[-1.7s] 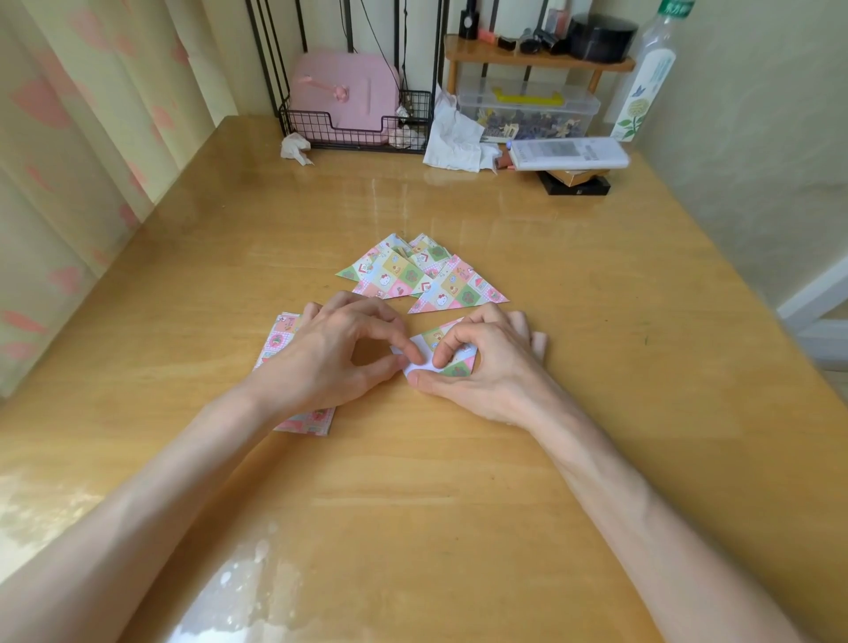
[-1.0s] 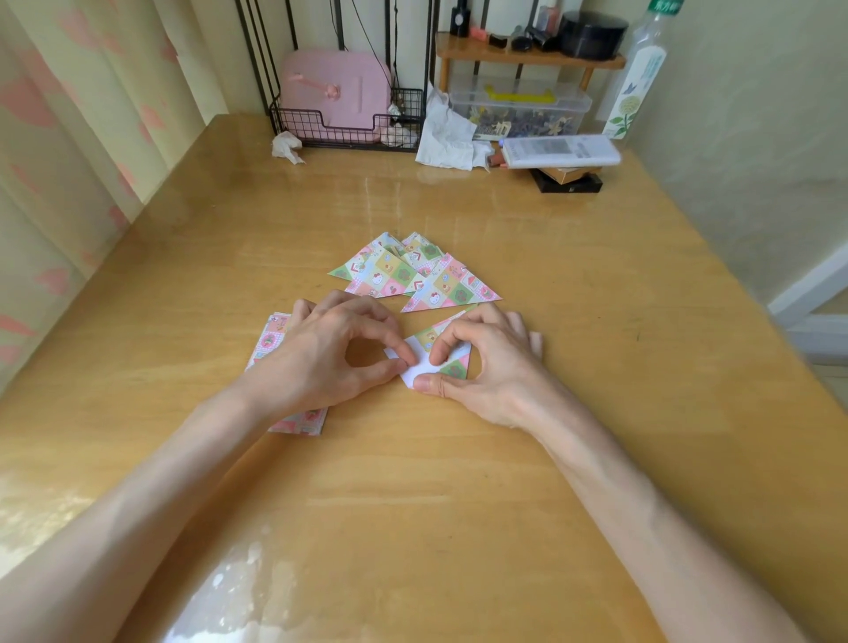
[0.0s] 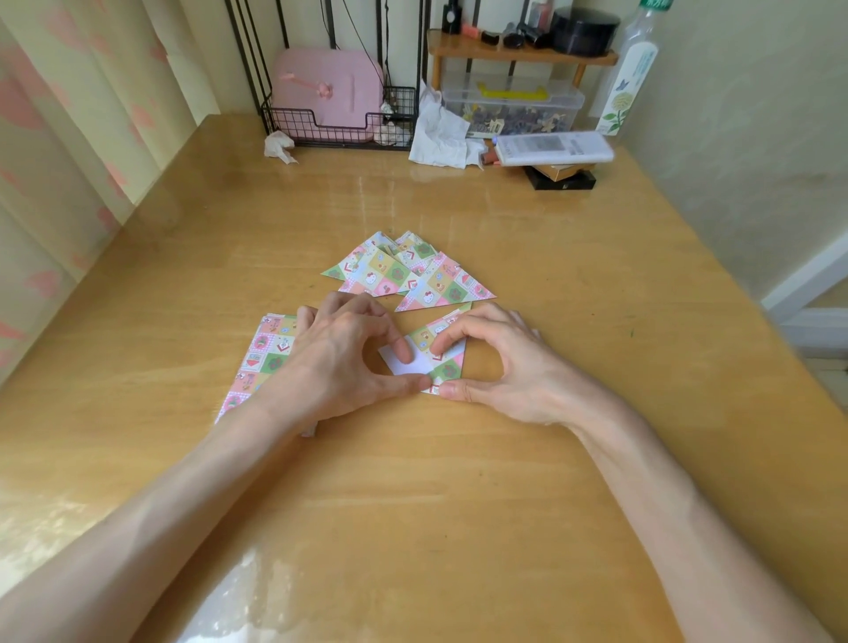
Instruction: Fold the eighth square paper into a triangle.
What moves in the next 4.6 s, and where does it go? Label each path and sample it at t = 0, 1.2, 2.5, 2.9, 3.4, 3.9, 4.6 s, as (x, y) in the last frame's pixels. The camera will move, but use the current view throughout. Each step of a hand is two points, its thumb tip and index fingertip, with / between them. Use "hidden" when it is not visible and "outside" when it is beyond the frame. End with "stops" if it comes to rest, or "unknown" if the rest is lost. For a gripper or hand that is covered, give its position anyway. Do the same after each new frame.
patterned origami paper: (433, 353) (432, 349) (433, 337) (414, 331) stops
left hand: (432, 385)/(406, 361) (422, 382)/(417, 354) (412, 376)/(421, 374) (404, 375)/(411, 373) (411, 356)/(386, 375) (404, 341)/(354, 365) (406, 336)/(360, 360)
right hand: (435, 388)/(433, 353) (429, 354)/(437, 324) (465, 341)/(449, 341) (462, 381)/(449, 357) (445, 356)/(449, 351) (444, 345)/(454, 350) (437, 343)/(454, 351)

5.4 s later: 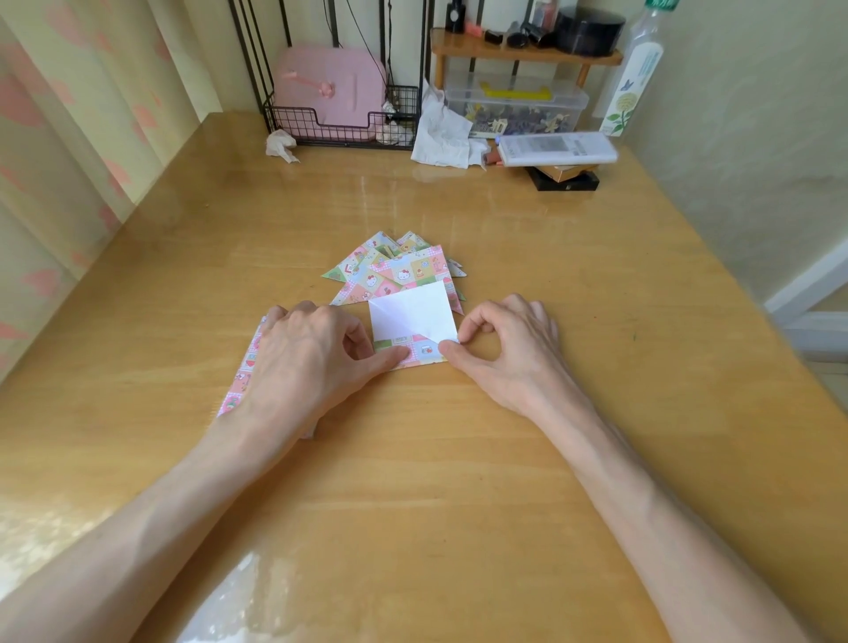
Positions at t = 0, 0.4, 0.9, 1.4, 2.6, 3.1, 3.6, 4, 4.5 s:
left hand: (410, 343)/(359, 358) (410, 350)/(367, 338) (413, 350)/(413, 339) (417, 352)/(416, 338) (396, 366)/(408, 343) (391, 364)/(409, 343) (375, 364)/(410, 342) (368, 357)/(410, 342) (378, 368)/(410, 343)
right hand: (440, 344)/(461, 346) (441, 342)/(461, 331) (428, 346)/(440, 345) (414, 353)/(437, 345) (401, 357)/(433, 345) (394, 362)/(433, 346) (386, 365)/(434, 346) (380, 365)/(431, 345) (388, 359)/(432, 346)

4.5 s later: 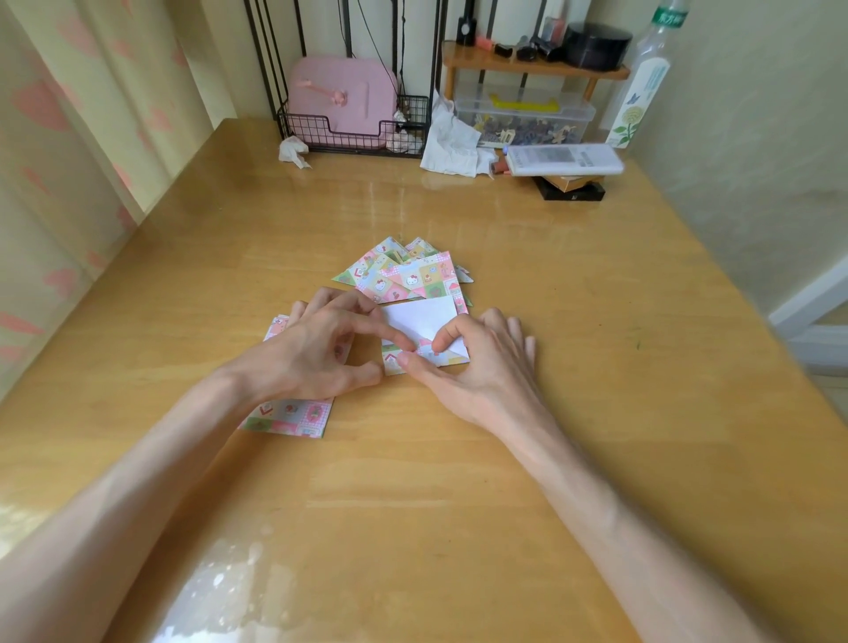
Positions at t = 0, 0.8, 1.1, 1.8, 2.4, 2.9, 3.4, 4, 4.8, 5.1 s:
patterned origami paper: (423, 334) (423, 334) (423, 336) (430, 333) (431, 328) (428, 326) (426, 329) (423, 331) (427, 352) (432, 362)
left hand: (386, 371)/(417, 346) (409, 370)/(415, 347) (410, 368)/(416, 346) (436, 358)/(434, 352) (435, 359)/(466, 356) (440, 374)/(463, 360) (420, 380)/(442, 369) (398, 373)/(408, 383) (390, 346)/(408, 347) (384, 369)/(426, 356)
right hand: (396, 362)/(439, 350) (432, 357)/(442, 345) (446, 359)/(444, 338) (463, 354)/(446, 333) (491, 333)/(467, 315) (465, 340)/(462, 311) (453, 349)/(459, 310) (436, 355)/(452, 311) (455, 371)/(446, 332) (459, 378)/(457, 374)

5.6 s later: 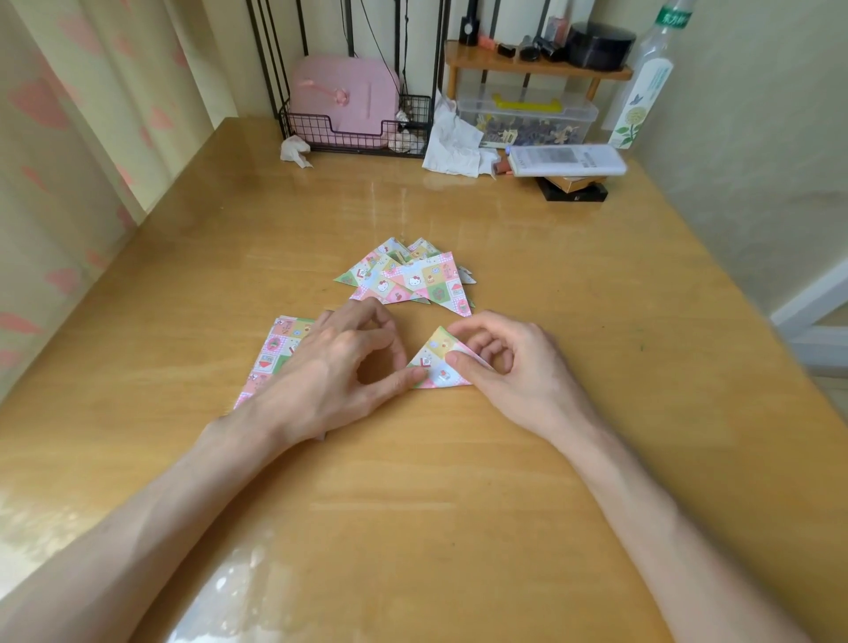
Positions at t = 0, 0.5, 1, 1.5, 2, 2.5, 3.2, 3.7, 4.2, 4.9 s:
left hand: (427, 368)/(403, 373) (416, 369)/(390, 376) (419, 377)/(389, 383) (422, 376)/(430, 356) (416, 386)/(434, 357) (403, 377)/(432, 354) (380, 370)/(432, 356) (365, 369)/(430, 356) (383, 383)/(432, 360) (412, 378)/(428, 359)
right hand: (450, 356)/(449, 341) (450, 363)/(451, 364) (451, 367)/(451, 370) (431, 372)/(453, 375) (417, 380)/(457, 365) (411, 383)/(448, 358) (399, 389)/(444, 359) (389, 387)/(439, 355) (386, 390)/(439, 355) (414, 375)/(443, 346)

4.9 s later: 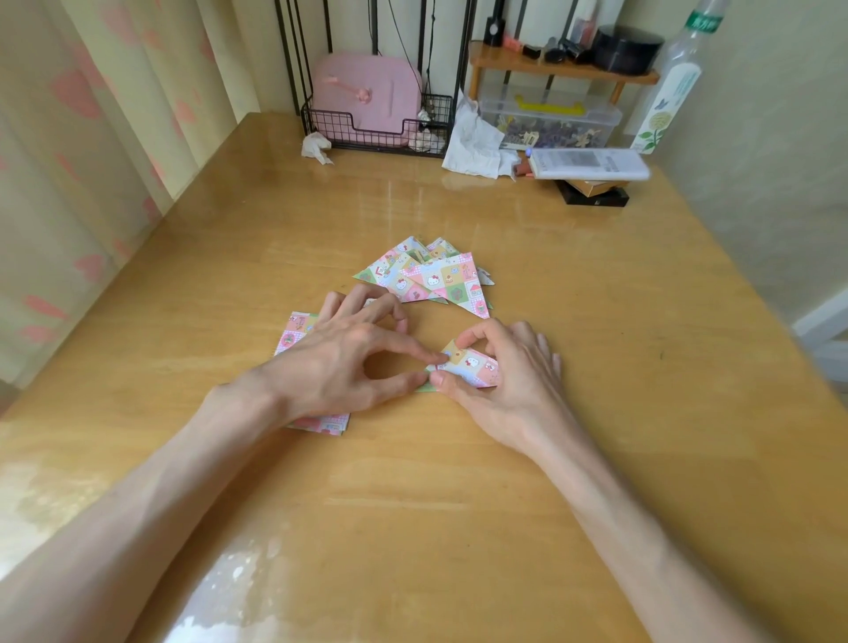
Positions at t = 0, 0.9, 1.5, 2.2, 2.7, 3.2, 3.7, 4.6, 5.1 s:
patterned origami paper: (462, 367) (463, 369) (469, 370) (464, 367) (463, 368) (454, 326) (464, 328) (462, 324) (452, 318)
left hand: (429, 377)/(446, 359) (456, 365)/(436, 361) (463, 373)/(457, 351) (464, 368)/(435, 332) (460, 367)/(424, 338) (455, 346)/(445, 344) (456, 348)/(448, 375) (437, 336)/(419, 364) (421, 324)/(417, 349)
right hand: (431, 375)/(460, 346) (468, 367)/(476, 321) (495, 371)/(507, 319) (466, 378)/(474, 347) (463, 390)/(493, 368) (495, 338)/(503, 316) (461, 354)/(460, 357) (477, 344)/(478, 363) (483, 337)/(481, 357)

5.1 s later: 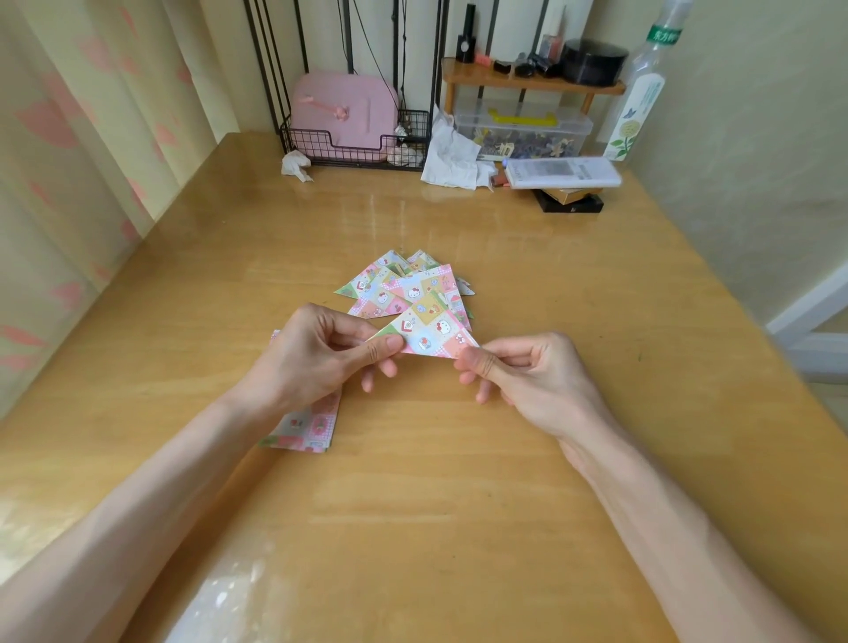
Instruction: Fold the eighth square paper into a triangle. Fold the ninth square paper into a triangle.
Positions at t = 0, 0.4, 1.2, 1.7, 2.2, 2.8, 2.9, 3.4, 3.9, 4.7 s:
patterned origami paper: (429, 330) (415, 318) (366, 279) stops
patterned origami paper: (301, 402) (301, 402) (301, 402) (294, 391) (396, 322) (422, 318) (423, 330) (428, 356) (431, 352) (427, 392)
left hand: (400, 338)/(397, 362) (382, 322)/(372, 345) (299, 265)/(303, 271) (300, 263)/(305, 273) (314, 318)/(357, 284) (370, 319)/(376, 314) (372, 324)/(382, 317) (385, 346)/(401, 333) (397, 355)/(397, 342) (434, 393)/(407, 417)
right hand: (462, 348)/(462, 367) (460, 336)/(455, 341) (403, 290)/(418, 289) (278, 438)/(313, 362) (392, 349)/(403, 345) (451, 355)/(482, 269) (428, 407)/(468, 276) (434, 396)/(423, 380) (476, 377)/(475, 363) (466, 382)/(470, 396)

